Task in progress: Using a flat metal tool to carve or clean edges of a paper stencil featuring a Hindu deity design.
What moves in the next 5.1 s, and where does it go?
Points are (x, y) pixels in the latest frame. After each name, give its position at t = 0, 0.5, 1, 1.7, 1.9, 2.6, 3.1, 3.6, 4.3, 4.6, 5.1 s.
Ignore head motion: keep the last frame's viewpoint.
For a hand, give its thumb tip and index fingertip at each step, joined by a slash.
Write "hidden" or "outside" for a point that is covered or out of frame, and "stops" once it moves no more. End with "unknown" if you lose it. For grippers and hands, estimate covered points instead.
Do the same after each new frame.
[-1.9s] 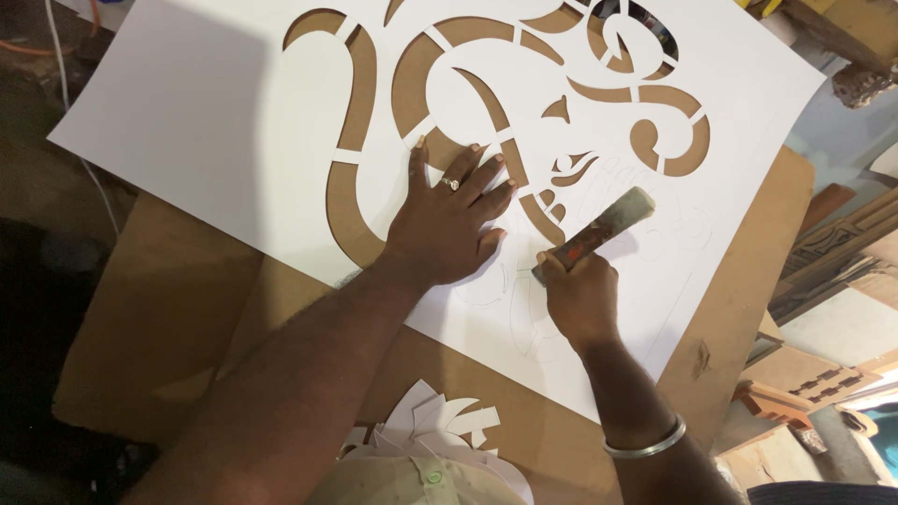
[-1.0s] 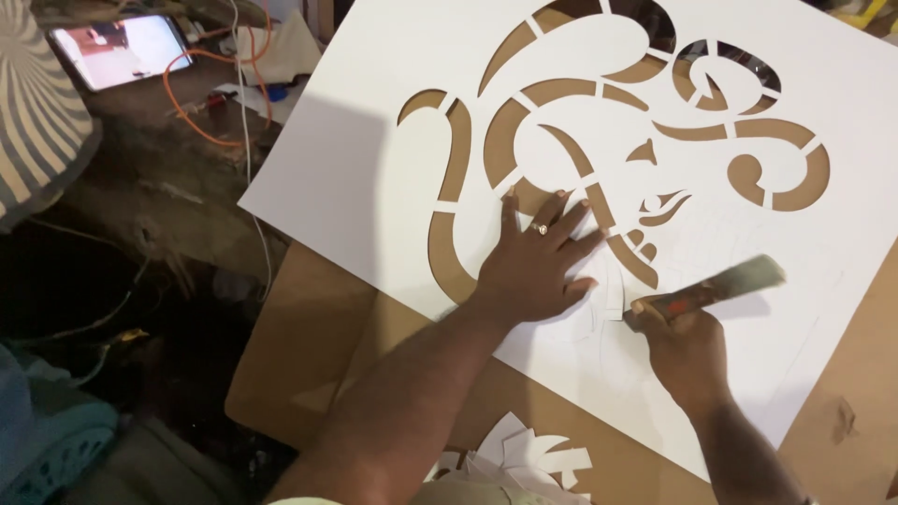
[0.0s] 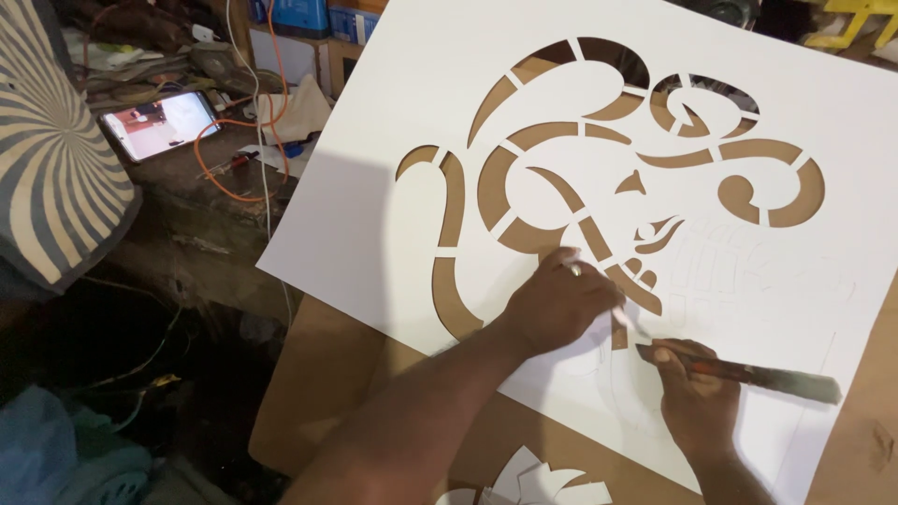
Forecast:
white paper deity stencil: (575, 205) (575, 205) (575, 205) (575, 205) (575, 205) (563, 243) (556, 248) (546, 248) stops
flat metal cutting blade: (738, 372) (746, 384) (737, 393) (796, 394) outside outside (858, 473) (787, 456) (776, 451) stops
small white paper cutout: (627, 321) (631, 327) (622, 344) hidden hidden hidden hidden hidden hidden hidden hidden
left hand: (599, 307)/(619, 305) (603, 306)/(610, 301) (597, 326)/(598, 315) (564, 445)/(571, 410) (560, 444)/(569, 410) (572, 455)/(583, 417) (622, 457)/(632, 399) (622, 460)/(632, 399) (638, 473)/(654, 411) stops
right hand: (659, 355)/(659, 347) (669, 365)/(666, 356) (660, 374)/(653, 369) (713, 368)/(703, 365) (821, 389)/(828, 377) outside (775, 432)/(769, 435) (715, 426)/(707, 435) (708, 424)/(701, 430) stops

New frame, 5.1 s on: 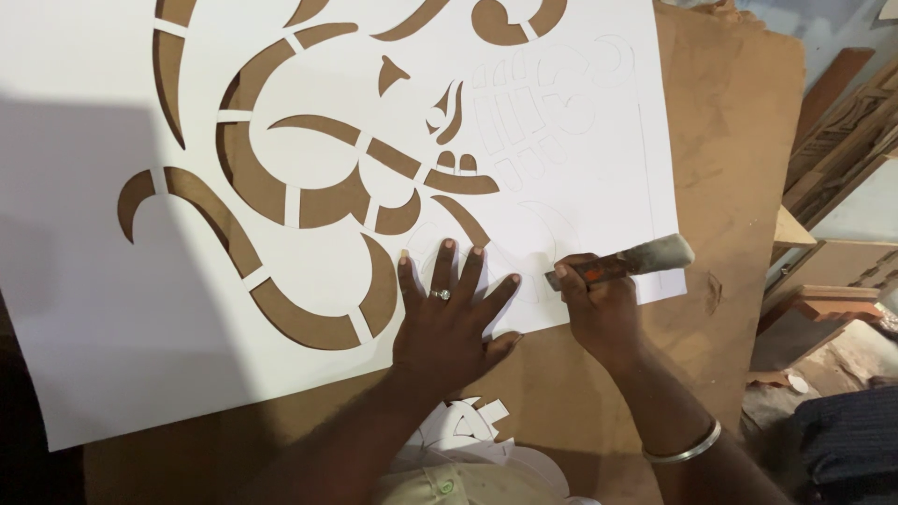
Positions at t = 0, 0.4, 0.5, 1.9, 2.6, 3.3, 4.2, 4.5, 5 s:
flat metal cutting blade: (619, 265) (620, 264) (620, 265) (606, 249) (608, 263) (621, 271) (617, 260) stops
right hand: (561, 266)/(558, 271) (559, 265)/(558, 270) (560, 265)/(558, 270) (557, 266)/(555, 270) (557, 283)/(558, 287) (566, 285)/(565, 290) (557, 266)/(558, 270) stops

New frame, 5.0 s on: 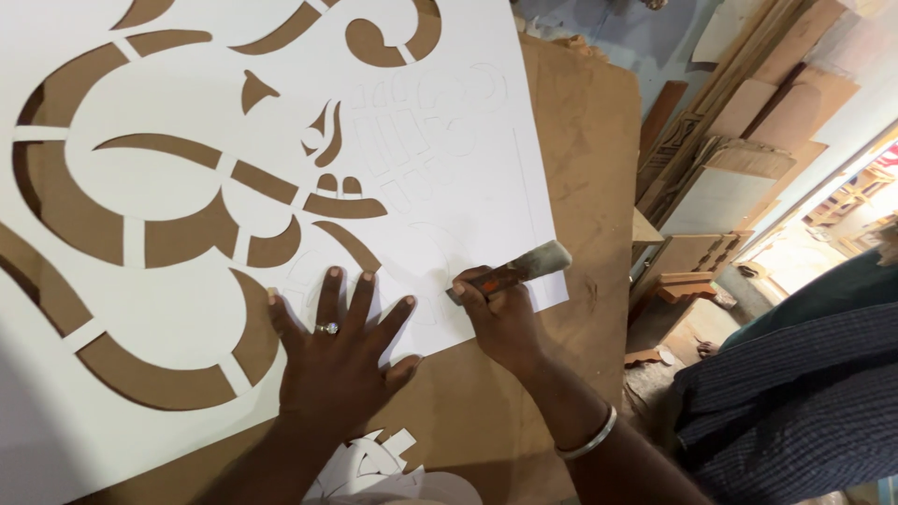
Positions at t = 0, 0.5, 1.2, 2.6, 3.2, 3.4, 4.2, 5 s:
flat metal cutting blade: (508, 275) (504, 275) (503, 279) (513, 269) (511, 268) (511, 269) (496, 250) (495, 261)

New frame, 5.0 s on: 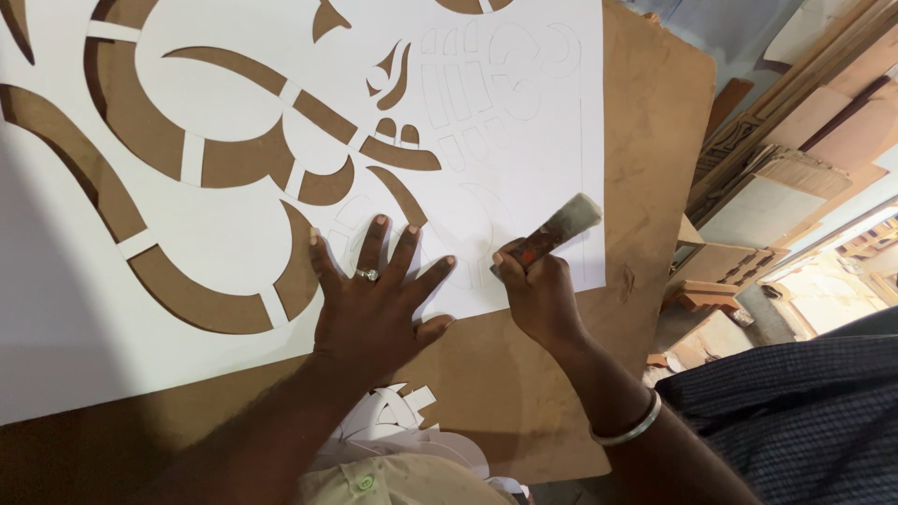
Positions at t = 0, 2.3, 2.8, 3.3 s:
white paper deity stencil: (278, 86) (259, 83) (271, 45) (458, 21)
flat metal cutting blade: (547, 237) (592, 135) hidden hidden
left hand: (447, 324)/(449, 260) (420, 334)/(419, 260) (392, 327)/(394, 263) (356, 278)/(330, 203)
right hand: (499, 256)/(498, 266) (585, 119)/(577, 137) unknown

